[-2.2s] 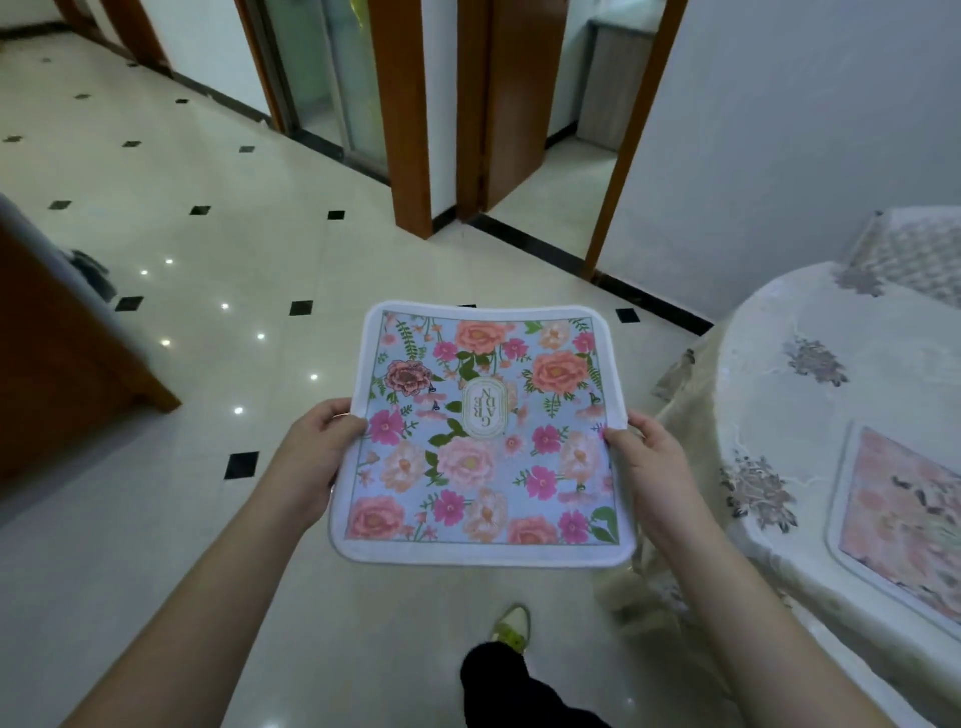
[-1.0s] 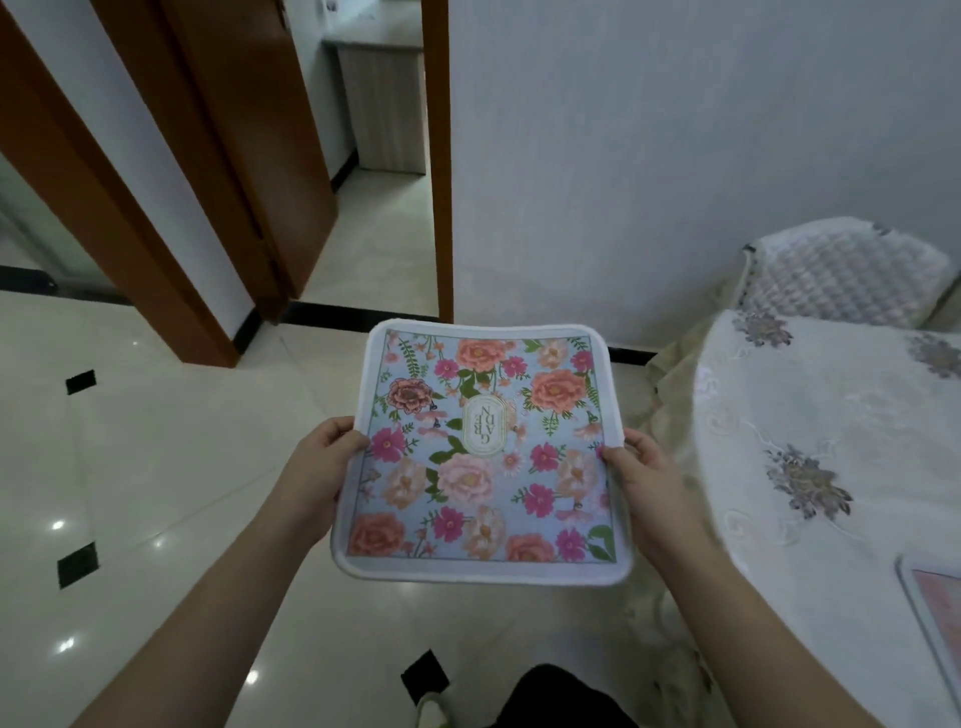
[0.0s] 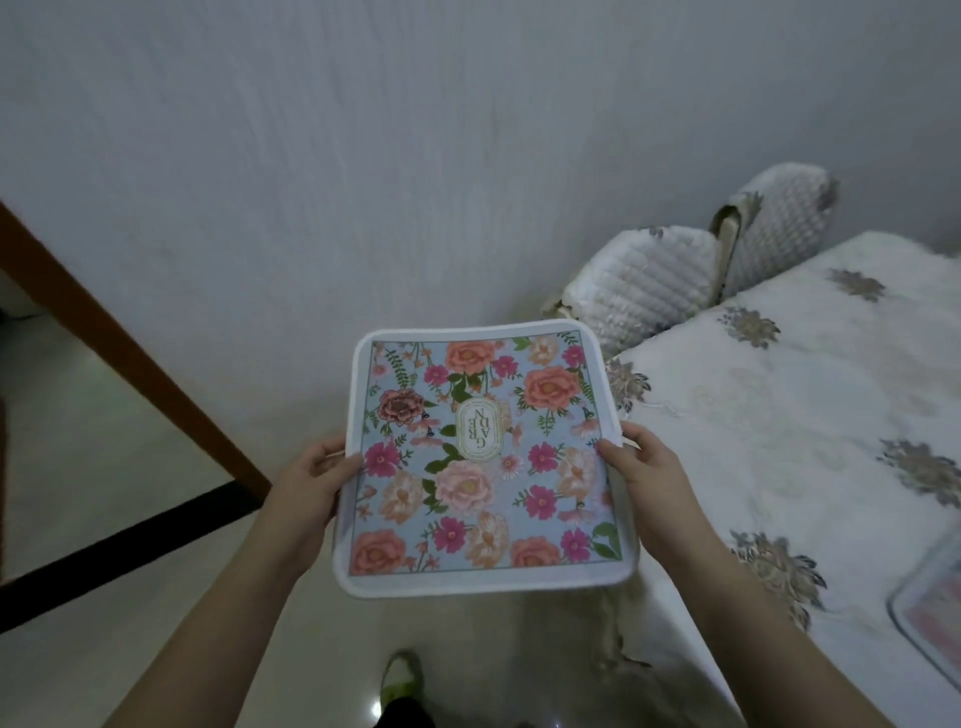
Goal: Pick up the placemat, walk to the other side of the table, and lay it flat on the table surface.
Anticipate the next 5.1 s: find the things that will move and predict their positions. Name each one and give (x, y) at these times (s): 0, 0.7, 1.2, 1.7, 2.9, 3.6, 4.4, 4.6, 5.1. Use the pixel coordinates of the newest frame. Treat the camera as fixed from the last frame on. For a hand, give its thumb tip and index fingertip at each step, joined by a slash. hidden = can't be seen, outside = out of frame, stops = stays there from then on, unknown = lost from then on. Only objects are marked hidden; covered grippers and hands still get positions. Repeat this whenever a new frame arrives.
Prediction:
blue placemat with pink flowers: (482, 453) (620, 407) (717, 416) (743, 421) stops
left hand: (364, 450)/(364, 445) (538, 334)/(542, 331) (665, 336)/(664, 337) (691, 353)/(694, 352) (686, 365)/(685, 354) (758, 367)/(769, 354) (723, 382)/(733, 370) (704, 396)/(718, 378) (674, 374)/(681, 358)
right hand: (600, 436)/(595, 430) (734, 445)/(737, 443) (833, 462)/(839, 463) (844, 456)/(848, 459) (826, 468)/(833, 473) (782, 380)/(801, 373) (749, 388)/(774, 386) (739, 412)/(770, 408) (782, 457)/(813, 462)

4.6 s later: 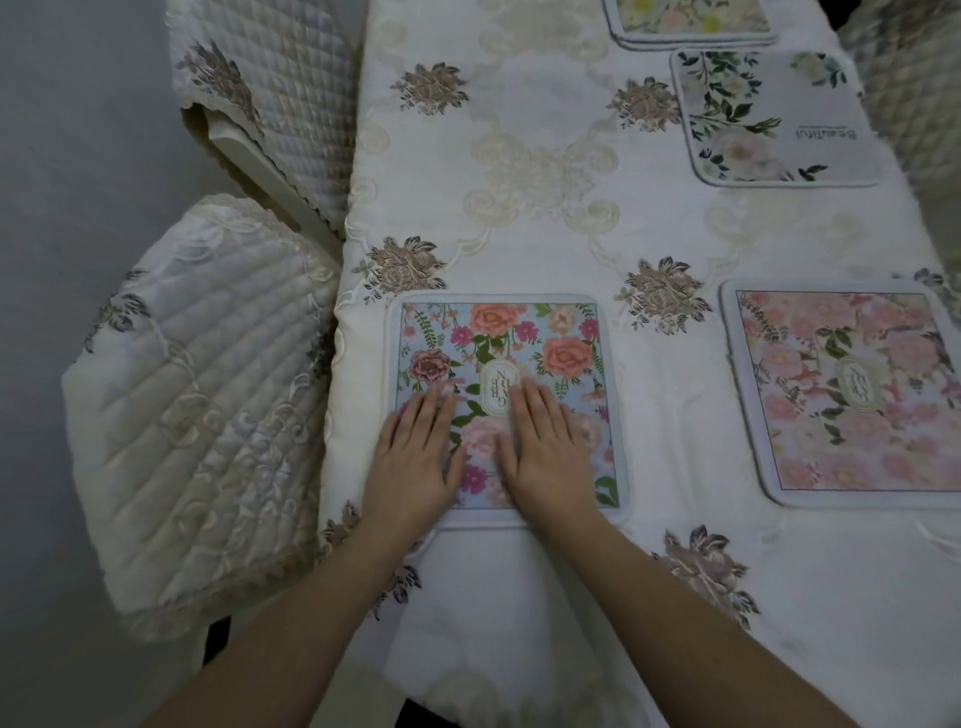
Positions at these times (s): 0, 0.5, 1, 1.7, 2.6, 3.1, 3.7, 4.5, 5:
left hand: (459, 445)/(444, 396) (406, 471)/(386, 419) (495, 595)/(461, 501) outside/(565, 723) outside outside outside outside outside
right hand: (507, 431)/(524, 384) (590, 449)/(608, 408) (612, 574)/(617, 508) outside outside outside outside outside outside

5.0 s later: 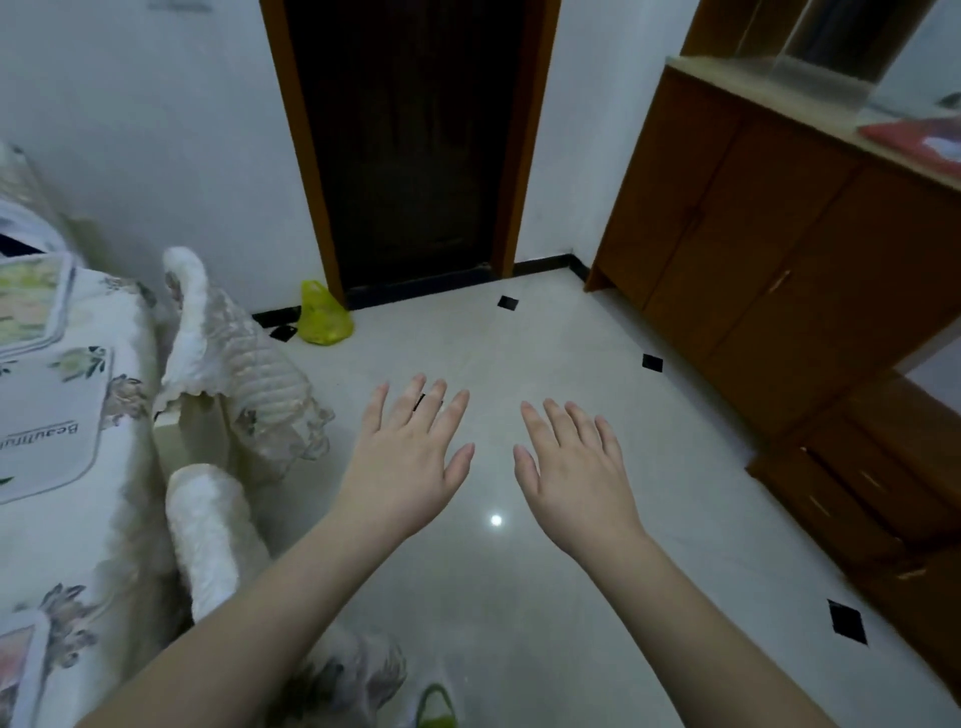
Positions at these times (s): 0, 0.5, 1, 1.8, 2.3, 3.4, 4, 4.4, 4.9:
yellow-green floral placemat: (21, 302) (21, 302) (21, 302) (21, 302) (21, 302) (21, 302) (21, 302) outside outside
left hand: (469, 439)/(454, 388) (434, 305)/(415, 285) (397, 220)/(373, 216) (245, 143)/(230, 147) (166, 114)/(146, 115) outside outside outside outside
right hand: (522, 442)/(529, 396) (468, 301)/(468, 276) (429, 221)/(421, 206) (283, 148)/(276, 139) (202, 125)/(189, 119) outside (4, 263)/outside (1, 265)/outside outside

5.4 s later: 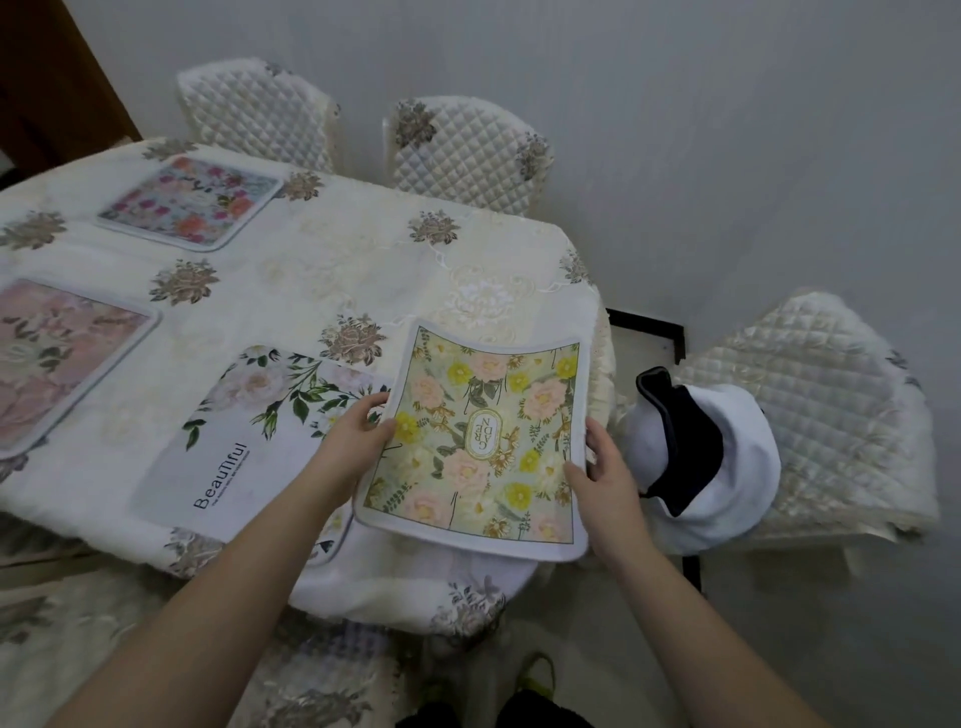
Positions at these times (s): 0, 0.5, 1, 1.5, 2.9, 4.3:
yellow-green floral placemat: (480, 444) (473, 501) (295, 661) outside outside outside
left hand: (394, 417)/(393, 398) (361, 483)/(355, 452) outside/(40, 687) unknown
right hand: (566, 462)/(577, 415) (579, 511)/(589, 453) (451, 597)/(448, 533) outside outside outside

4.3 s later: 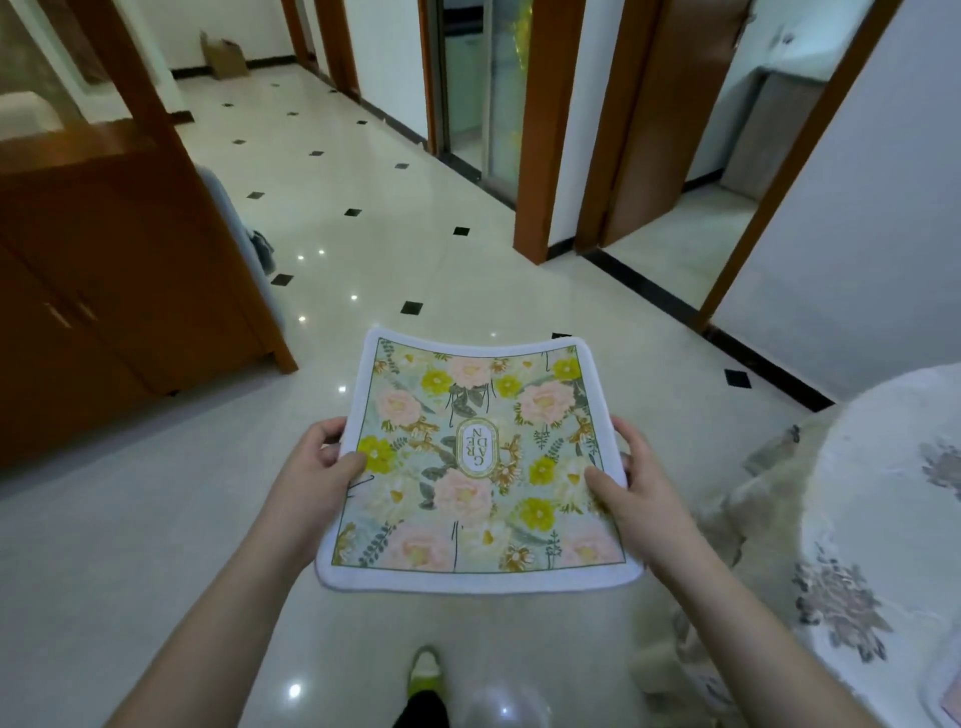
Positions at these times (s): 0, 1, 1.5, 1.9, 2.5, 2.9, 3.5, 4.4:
yellow-green floral placemat: (478, 462) (646, 252) (693, 197) (750, 173) (917, 179) outside outside outside
left hand: (364, 451)/(359, 423) (589, 226)/(596, 208) (647, 174)/(652, 163) (710, 153)/(719, 141) (878, 152)/(894, 142) outside outside outside
right hand: (586, 472)/(602, 418) (709, 275)/(736, 255) (748, 215)/(775, 199) (798, 199)/(825, 182) outside outside outside outside

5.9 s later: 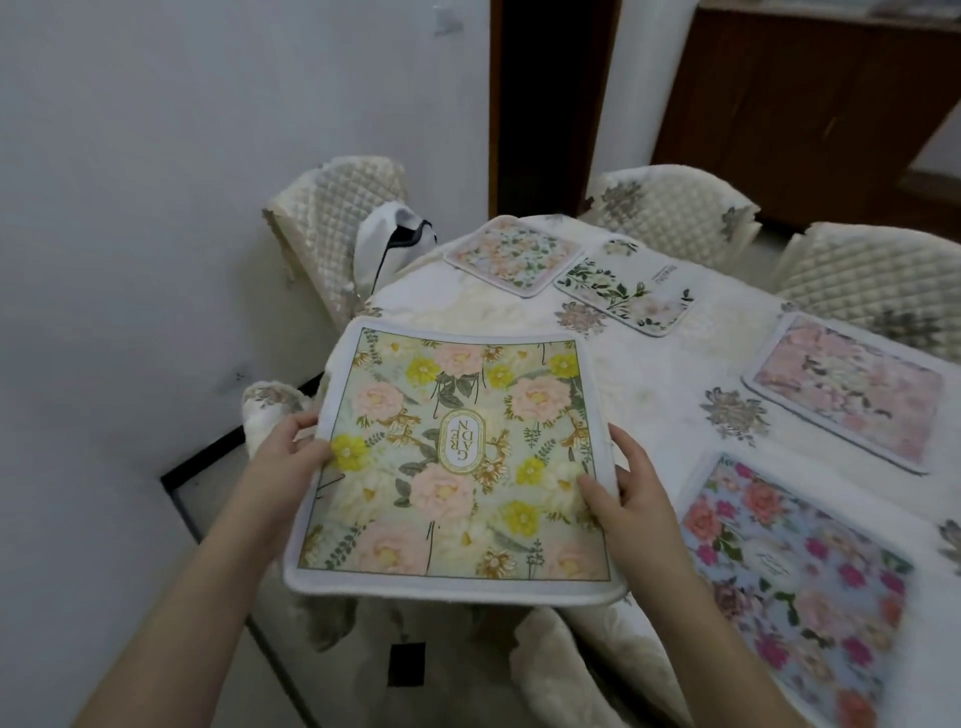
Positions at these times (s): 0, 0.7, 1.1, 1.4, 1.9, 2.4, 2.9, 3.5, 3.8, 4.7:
yellow-green floral placemat: (459, 459) (488, 387) (475, 379) (469, 395) (484, 394) stops
left hand: (335, 445)/(336, 419) (400, 357)/(406, 341) (417, 339)/(421, 328) (418, 353)/(418, 347) (429, 354)/(435, 348) (436, 359)/(443, 354) (475, 358)/(490, 345) (503, 363)/(515, 343) (473, 348)/(482, 327) (435, 395)/(451, 371)
right hand: (578, 472)/(599, 425) (579, 413)/(602, 381) (531, 413)/(561, 402) (522, 439)/(532, 439) (541, 432)/(548, 428) (544, 445)/(554, 438) (520, 383)/(540, 371) (523, 373)/(549, 365) (555, 395)/(586, 389) (518, 435)/(551, 427)

